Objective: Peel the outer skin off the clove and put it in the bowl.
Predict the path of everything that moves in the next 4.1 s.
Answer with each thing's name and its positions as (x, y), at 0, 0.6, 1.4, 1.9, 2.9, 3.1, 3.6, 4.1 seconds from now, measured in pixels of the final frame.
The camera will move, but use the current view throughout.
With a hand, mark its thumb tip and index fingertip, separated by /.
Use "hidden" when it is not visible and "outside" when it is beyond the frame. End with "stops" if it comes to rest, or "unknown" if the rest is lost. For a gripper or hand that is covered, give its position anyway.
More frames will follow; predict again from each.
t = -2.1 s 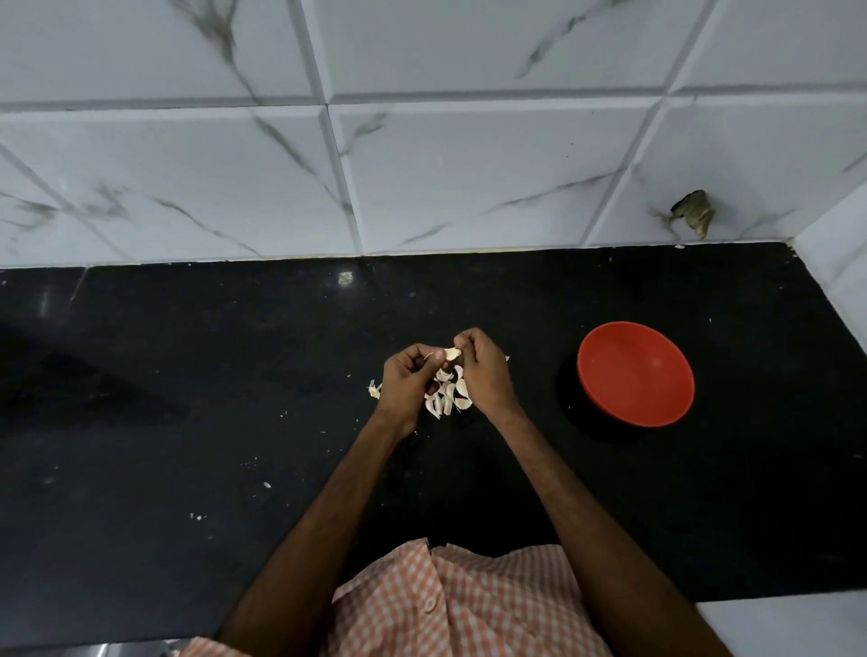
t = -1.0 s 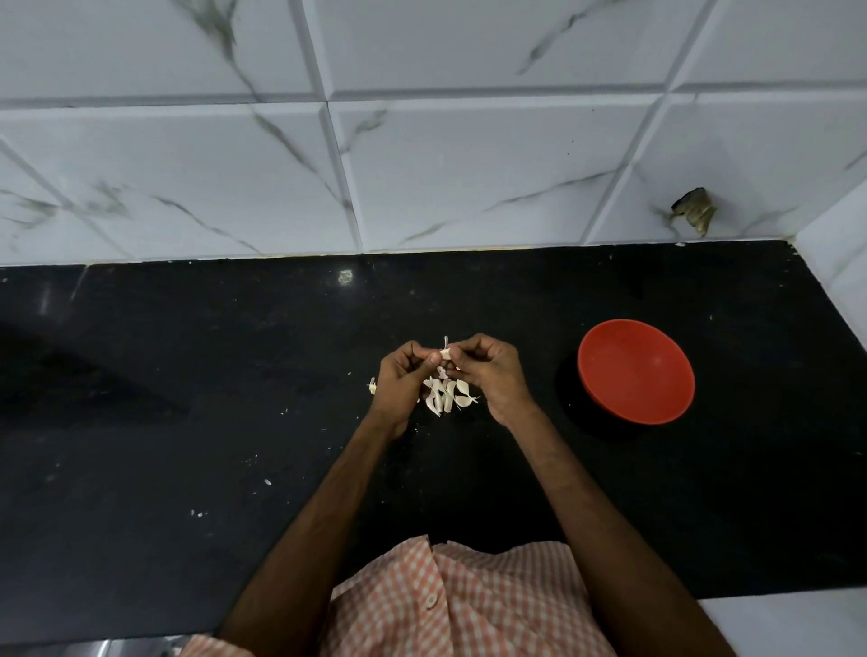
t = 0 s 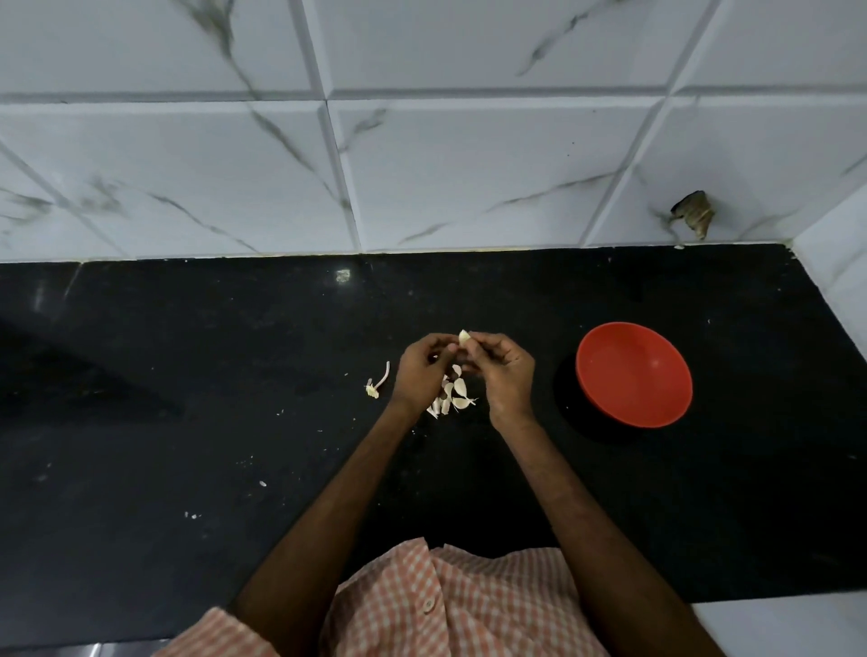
slender garlic clove: (463, 337) (467, 337) (456, 341) stops
left hand: (453, 350)/(461, 345) (467, 350)/(473, 340) (452, 350)/(456, 337) (454, 351)/(447, 340) (460, 355)/(457, 345) (458, 349)/(454, 342) (451, 352)/(445, 328) (450, 355)/(449, 347)
right hand: (467, 342)/(468, 337) (472, 345)/(465, 349) (469, 344)/(458, 354) (467, 342)/(463, 348) (468, 339)/(458, 349) (468, 340)/(458, 349) (491, 352)/(489, 355) (490, 365)/(498, 365)

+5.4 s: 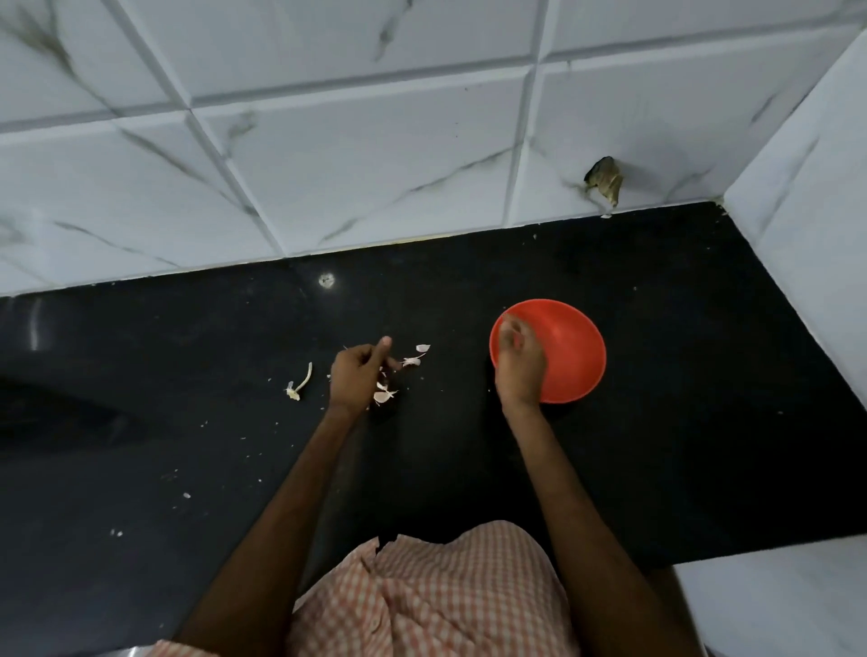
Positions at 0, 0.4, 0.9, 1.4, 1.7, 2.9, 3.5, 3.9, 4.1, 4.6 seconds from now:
plump garlic clove: hidden hidden hidden (358, 383) (350, 374) (341, 378) (341, 371) (338, 371) (338, 371) (325, 374)
left hand: (386, 337)/(393, 369) (328, 379)/(335, 376) (340, 394)/(346, 393) (359, 390)/(362, 380) (348, 379)/(352, 372) (339, 384)/(332, 378) (336, 375)/(346, 395) (334, 374)/(331, 398) (331, 370)/(332, 398) (325, 364)/(308, 392)
right hand: (506, 325)/(502, 320) (383, 411)/(381, 394) (376, 401)/(379, 393) (365, 394)/(366, 396) (358, 378)/(360, 394) (342, 376)/(344, 382) (346, 358)/(352, 383) (342, 367)/(347, 394) (342, 372)/(348, 392) (331, 380)/(335, 373)

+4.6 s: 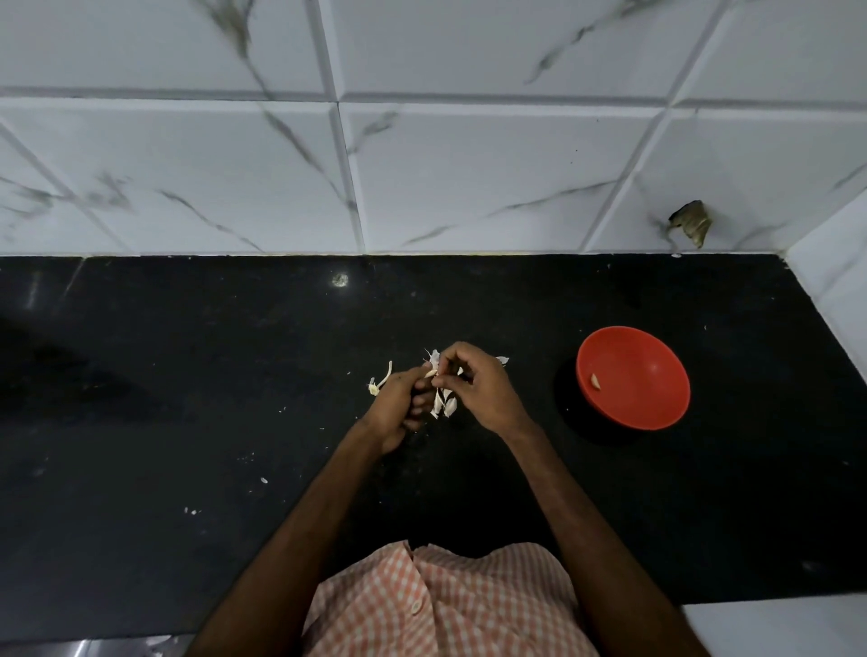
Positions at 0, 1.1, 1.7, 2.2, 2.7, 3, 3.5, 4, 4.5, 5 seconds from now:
plump garlic clove: (431, 374) (438, 350) (436, 350) (443, 343) (447, 351) (448, 345) (447, 334) (441, 337) (453, 341) (448, 348)
left hand: (428, 364)/(416, 390) (436, 354)/(448, 363) (448, 357)/(440, 362) (442, 350)/(444, 368) (444, 350)/(433, 371) (449, 349)/(439, 367) (447, 340)/(442, 354) (431, 344)/(427, 363) (432, 353)/(427, 328) (439, 351)/(438, 355)
right hand: (435, 381)/(443, 374) (443, 352)/(440, 350) (440, 350)/(442, 348) (450, 344)/(447, 343) (456, 353)/(454, 354) (461, 347)/(456, 346) (452, 338)/(450, 329) (452, 341)/(448, 330) (464, 344)/(463, 338) (459, 344)/(456, 344)

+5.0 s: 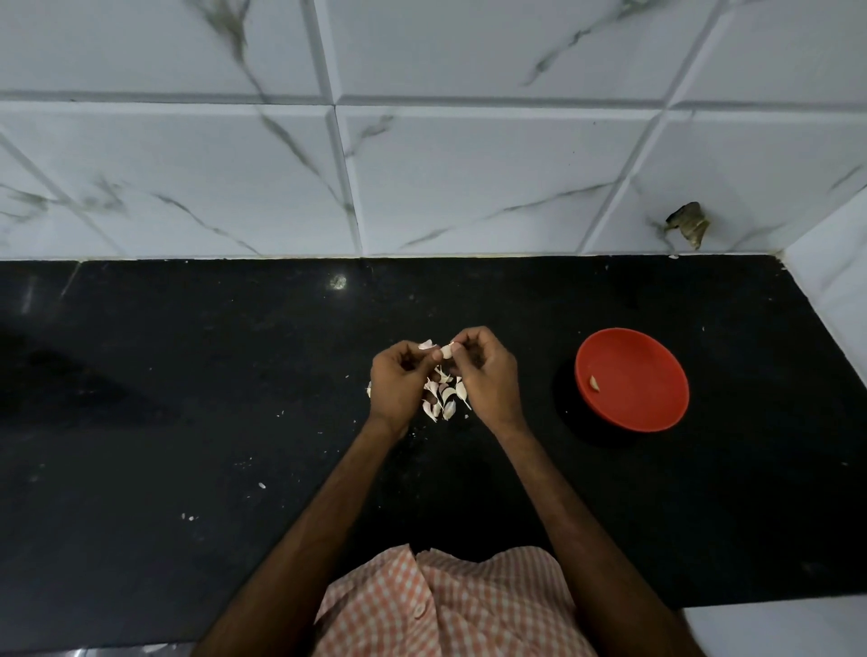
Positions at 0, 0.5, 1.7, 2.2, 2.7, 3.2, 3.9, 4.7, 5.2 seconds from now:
left hand: (437, 354)/(437, 358) (428, 344)/(431, 348) (437, 352)/(443, 348) (434, 347)/(440, 347) (431, 345)/(439, 351) (435, 352)/(442, 350) (438, 352)/(451, 343) (441, 345)/(459, 345) (435, 338)/(455, 332)

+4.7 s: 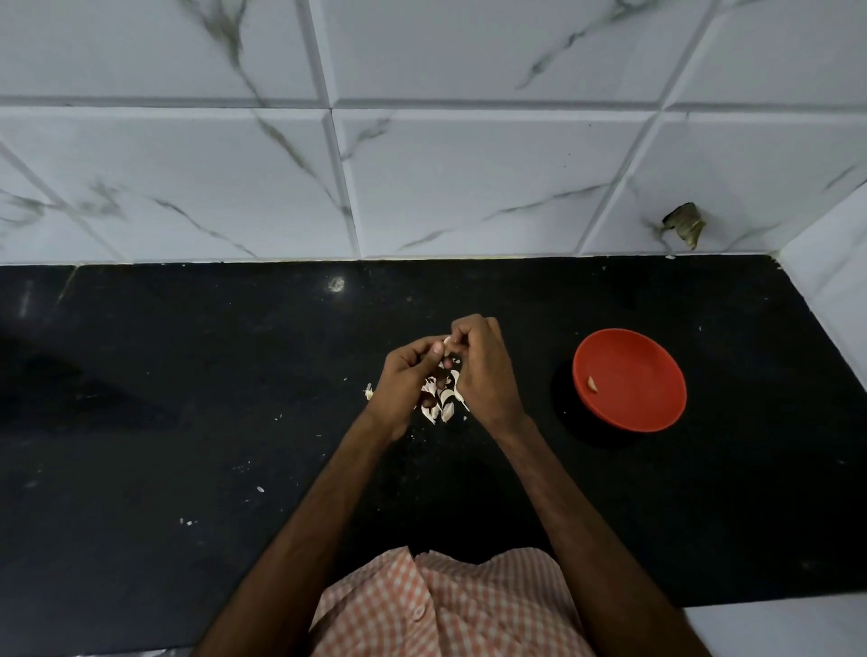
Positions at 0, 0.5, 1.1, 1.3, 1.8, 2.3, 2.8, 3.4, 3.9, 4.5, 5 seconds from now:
plump garlic clove: (446, 340) (439, 337) (428, 335) (432, 338) (438, 347) (440, 346) (435, 340) (440, 343) (423, 342) (444, 364) (572, 364)
left hand: (439, 347)/(457, 347) (433, 340)/(452, 334) (421, 341)/(437, 331) (427, 342)/(439, 337) (430, 349)/(437, 347) (433, 352)/(439, 342) (434, 350)/(437, 346) (434, 349)/(439, 344) (421, 348)/(431, 339) (444, 374)/(441, 353) (506, 338)/(509, 346)
right hand: (456, 345)/(453, 338) (459, 357)/(450, 343) (465, 346)/(455, 347) (440, 347)/(444, 349) (443, 351)/(452, 364) (447, 356)/(442, 364) (444, 349)/(440, 360) (448, 341)/(447, 350) (456, 340)/(456, 345) (480, 349)/(444, 348) (587, 349)/(556, 339)

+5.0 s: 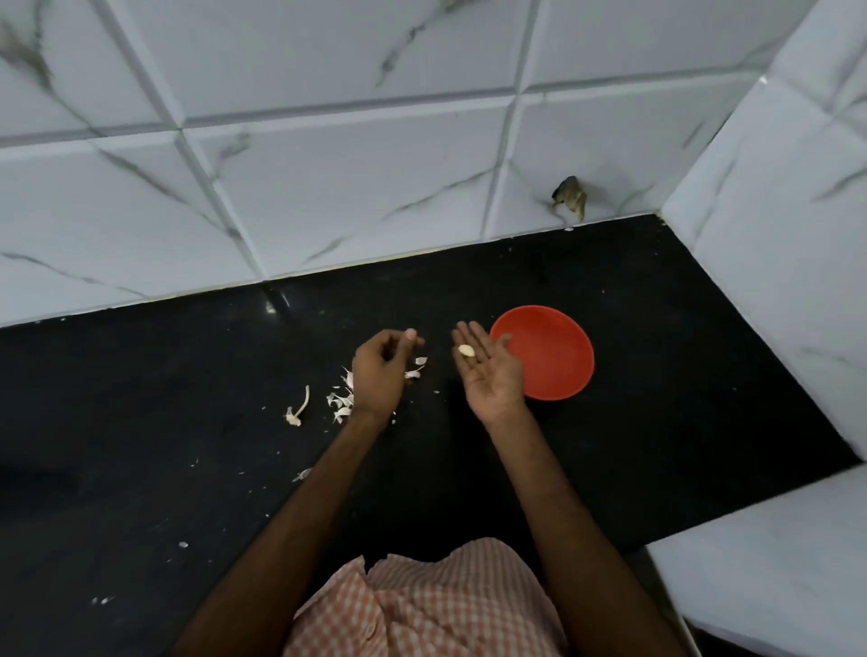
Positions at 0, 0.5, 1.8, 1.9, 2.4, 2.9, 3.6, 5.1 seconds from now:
plump garlic clove: (466, 351) (510, 352) stops
pinkish garlic clove: hidden hidden (363, 384) (361, 381) (355, 386) (353, 385) (353, 372) (357, 367)
left hand: (411, 335)/(417, 343) (353, 405)/(351, 390) (363, 389)/(360, 382) (362, 387)/(361, 379) (351, 385)/(358, 387) (352, 389)/(361, 387) (347, 380)/(359, 370) (355, 377)/(356, 360)
right hand: (493, 332)/(465, 327) (407, 371)/(405, 361) (373, 384)/(364, 391) (369, 384)/(361, 388) (362, 379)/(361, 373) (356, 389)/(356, 384) (369, 370)/(362, 373) (370, 363)/(365, 365)

